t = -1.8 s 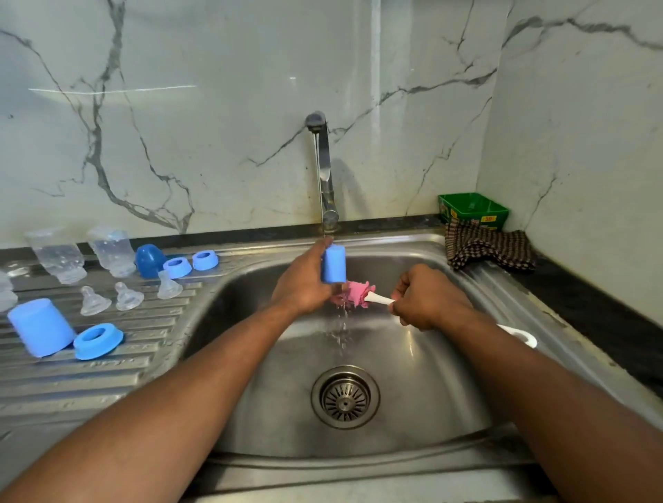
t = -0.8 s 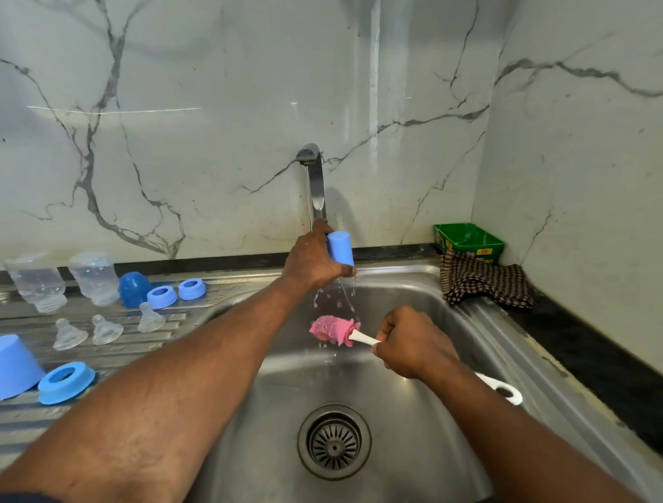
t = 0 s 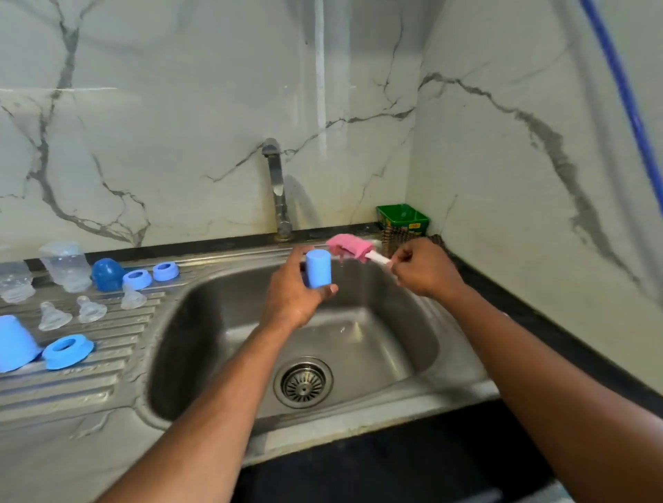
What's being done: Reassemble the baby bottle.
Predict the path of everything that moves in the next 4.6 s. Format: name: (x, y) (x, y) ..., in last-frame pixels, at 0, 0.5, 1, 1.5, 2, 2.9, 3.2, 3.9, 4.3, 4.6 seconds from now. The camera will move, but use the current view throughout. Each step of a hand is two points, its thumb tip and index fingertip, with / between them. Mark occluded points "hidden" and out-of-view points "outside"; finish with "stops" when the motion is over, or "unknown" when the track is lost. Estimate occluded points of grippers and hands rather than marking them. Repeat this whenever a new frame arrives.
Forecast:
small light blue bottle cap: (318, 268) (330, 280) (257, 268) (190, 296) (71, 318) hidden hidden (93, 321) stops
pink sponge bottle brush with white handle: (399, 268) (473, 272) (467, 285) stops
wide sky blue screw ring: (68, 352) (68, 352) (68, 352) (68, 352) (76, 343) (96, 315) (193, 246) (264, 300) (275, 295) (281, 300)
clear silicone nipple: (132, 299) (132, 299) (132, 299) hidden hidden (171, 280) (273, 230) (295, 285) (297, 293) (292, 294)
left hand: (338, 287)/(314, 253) (343, 303)/(327, 263) (276, 297)/(261, 262) (163, 337)/(158, 311) (89, 342)/(57, 318) (113, 307)/(104, 296) (180, 235)/(189, 225) (274, 291)/(271, 284) (273, 275)/(275, 284) (282, 280)/(282, 285)
right hand: (394, 266)/(393, 272) (462, 276)/(467, 266) (248, 283)/(253, 264) (186, 312)/(205, 290) (86, 333)/(101, 298) (166, 289)/(175, 286) (284, 229)/(278, 222) (299, 288)/(298, 281) (287, 306)/(294, 279) (288, 301)/(288, 282)

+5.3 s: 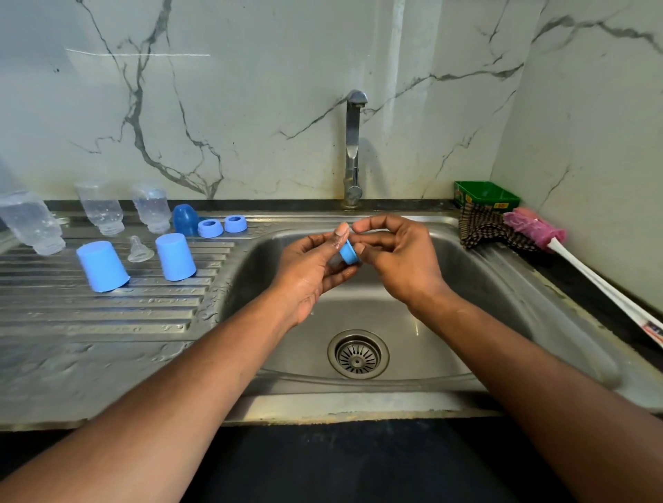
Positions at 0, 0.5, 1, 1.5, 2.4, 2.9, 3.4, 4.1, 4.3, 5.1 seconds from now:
wide sky blue screw ring: (348, 251) (356, 238) (363, 249) (363, 243) (358, 242) (367, 240) (369, 238) (365, 241) (362, 241) (91, 331)
clear silicone nipple: (343, 245) (345, 250) (346, 252) (364, 244) (355, 244) (366, 241) (358, 236) (348, 230) (349, 233) (86, 310)
left hand: (347, 230)/(348, 237) (347, 254)/(358, 238) (342, 251)/(354, 243) (345, 251)/(352, 243) (346, 248)/(353, 243) (344, 228)/(353, 242) (356, 243)/(356, 238) (363, 245)/(355, 225) (346, 229)/(352, 222) (105, 311)/(124, 299)
right hand: (356, 248)/(354, 231) (356, 252)/(361, 239) (343, 265)/(358, 242) (342, 263)/(357, 230) (340, 257)/(352, 225) (353, 256)/(373, 217) (348, 251)/(363, 237) (365, 232)/(351, 235) (372, 224)/(353, 230) (209, 258)/(196, 254)

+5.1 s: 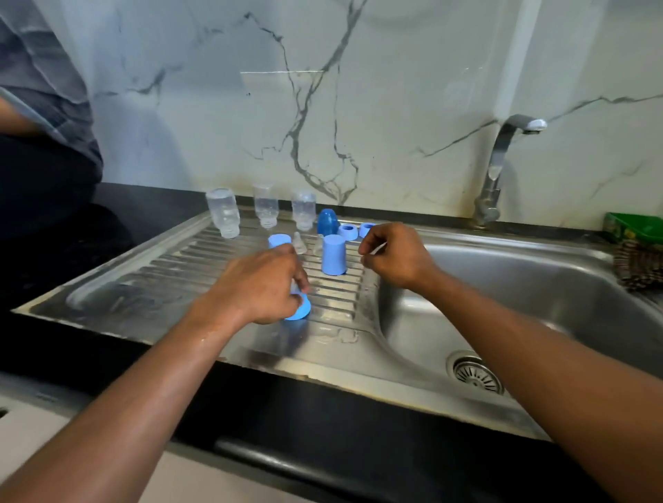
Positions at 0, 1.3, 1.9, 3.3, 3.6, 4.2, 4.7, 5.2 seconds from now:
periwinkle screw ring: (348, 232) (453, 215) (529, 291) (524, 270) (529, 268) (521, 279) (520, 283) (321, 272)
clear silicone nipple: hidden (425, 181) (530, 305) (543, 270) (543, 269) (522, 281) (510, 277) (320, 248)
left hand: (302, 293)/(310, 285) (431, 171)/(414, 166) (528, 312)/(544, 285) (524, 253)/(534, 271) (511, 249)/(536, 271) (503, 287)/(513, 283) (494, 267)/(502, 267) (348, 259)/(334, 247)
right hand: (368, 261)/(362, 256) (454, 213)/(451, 217) (528, 311)/(543, 286) (522, 283)/(528, 256) (518, 285)/(530, 244) (513, 294)/(519, 269) (508, 298)/(528, 272) (326, 316)/(346, 261)

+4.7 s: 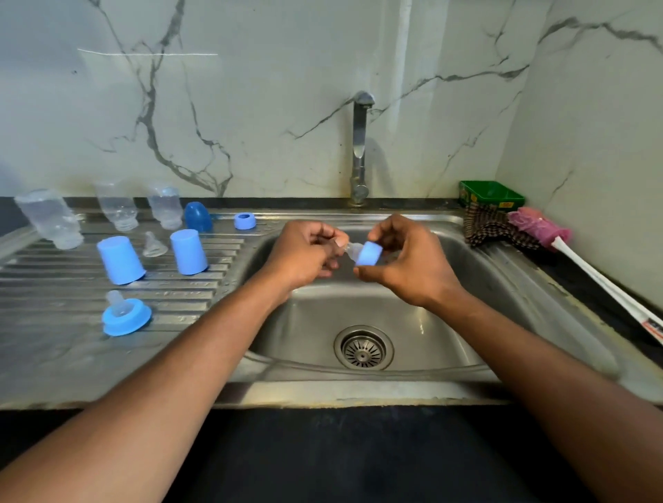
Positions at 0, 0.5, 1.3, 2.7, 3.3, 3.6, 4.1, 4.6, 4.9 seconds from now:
periwinkle screw ring: (369, 254) (131, 276) (33, 348) stops
periwinkle screw ring: (245, 221) (245, 221) (245, 221) (247, 215) (322, 223) (373, 228) (352, 246) (356, 241) (360, 235)
clear silicone nipple: (352, 250) (111, 246) (18, 329) stops
clear silicone nipple: (153, 246) hidden hidden hidden (396, 221) (369, 212) (373, 223) (370, 237) (365, 232)
left hand: (342, 242)/(347, 241) (150, 255)/(137, 244) (183, 228)/(174, 220) (133, 201)/(139, 189) (388, 211)/(394, 208) (367, 231)/(368, 187) (361, 260)/(357, 225) (352, 228)/(364, 238) (353, 221)/(364, 231)
right hand: (354, 271)/(369, 243) (125, 327)/(152, 258) (238, 255)/(234, 250) (240, 230)/(245, 224) (374, 245)/(372, 238) (373, 216)/(359, 215) (375, 222)/(359, 223) (358, 252)/(365, 214) (349, 249)/(367, 228)

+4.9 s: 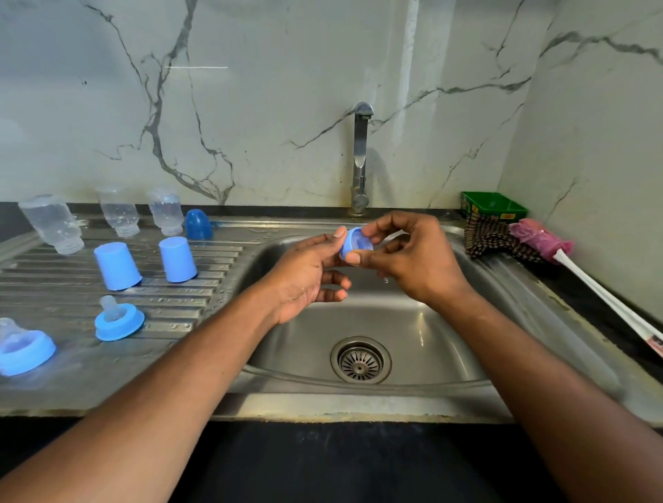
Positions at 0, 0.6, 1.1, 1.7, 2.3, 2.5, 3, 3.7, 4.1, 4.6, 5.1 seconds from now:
periwinkle screw ring: (355, 245) (362, 243) (338, 253) (351, 244) (286, 234) (201, 202) (142, 211) (139, 220) (304, 219) (455, 268) (384, 255)
clear silicone nipple: (359, 242) (354, 243) (338, 254) (333, 244) (272, 230) (197, 201) (152, 198) (153, 207) (325, 208) hidden hidden
clear baby bottle: (53, 224) (53, 224) (53, 224) (53, 224) (53, 224) (53, 224) (56, 227) (90, 192) (263, 204) (328, 306) (340, 247)
left hand: (348, 230)/(360, 240) (349, 237)/(361, 243) (325, 249)/(338, 250) (340, 239)/(337, 245) (279, 224)/(275, 231) (207, 192)/(202, 204) (31, 176)/(20, 175) (90, 198)/(59, 174) (242, 166)/(229, 168) (343, 330)/(340, 293) (339, 238)/(323, 232)
right hand: (343, 258)/(362, 237) (360, 245)/(371, 222) (322, 269)/(335, 241) (326, 265)/(354, 243) (271, 236)/(298, 237) (183, 216)/(229, 212) (133, 216)/(161, 206) (131, 222)/(162, 215) (290, 213)/(322, 200) (441, 248)/(442, 262) (379, 248)/(377, 241)

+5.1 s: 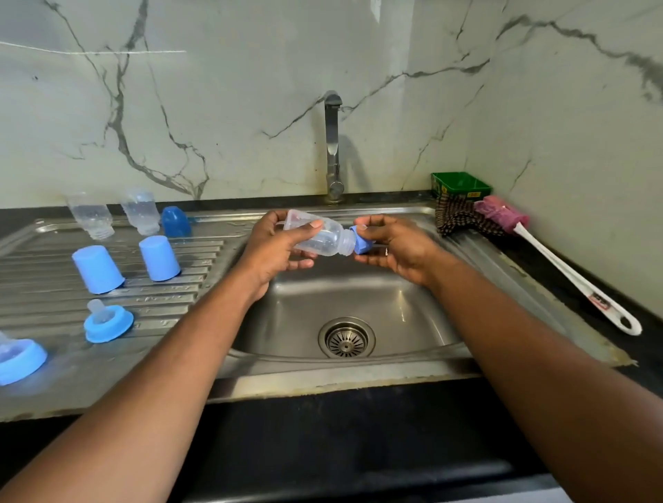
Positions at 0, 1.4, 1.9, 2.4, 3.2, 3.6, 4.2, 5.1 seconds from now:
small light blue bottle cap: (160, 257) (160, 257) (160, 257) (160, 257) (160, 257) (169, 273) (196, 202) (200, 189)
periwinkle screw ring: (360, 240) (368, 245) (356, 206) (358, 215) (206, 207) (213, 233) (258, 243) (215, 210)
clear silicone nipple: hidden hidden (367, 191) (363, 202) (203, 189) (198, 217) (241, 235) hidden
clear baby bottle: (319, 234) (331, 244) (340, 236) (346, 256) (229, 242) (250, 257) (284, 245) (246, 249)
left hand: (318, 227)/(302, 221) (343, 273)/(332, 231) (362, 253)/(335, 221) (357, 266)/(348, 249) (233, 274)/(234, 244) (159, 250)/(151, 229) (209, 203)/(186, 177) (208, 175)/(203, 171)
right hand: (356, 234)/(354, 226) (355, 221)/(355, 249) (354, 209)/(369, 225) (342, 217)/(339, 217) (187, 227)/(207, 225) (202, 257)/(223, 233) (257, 261)/(273, 233) (221, 209)/(241, 220)

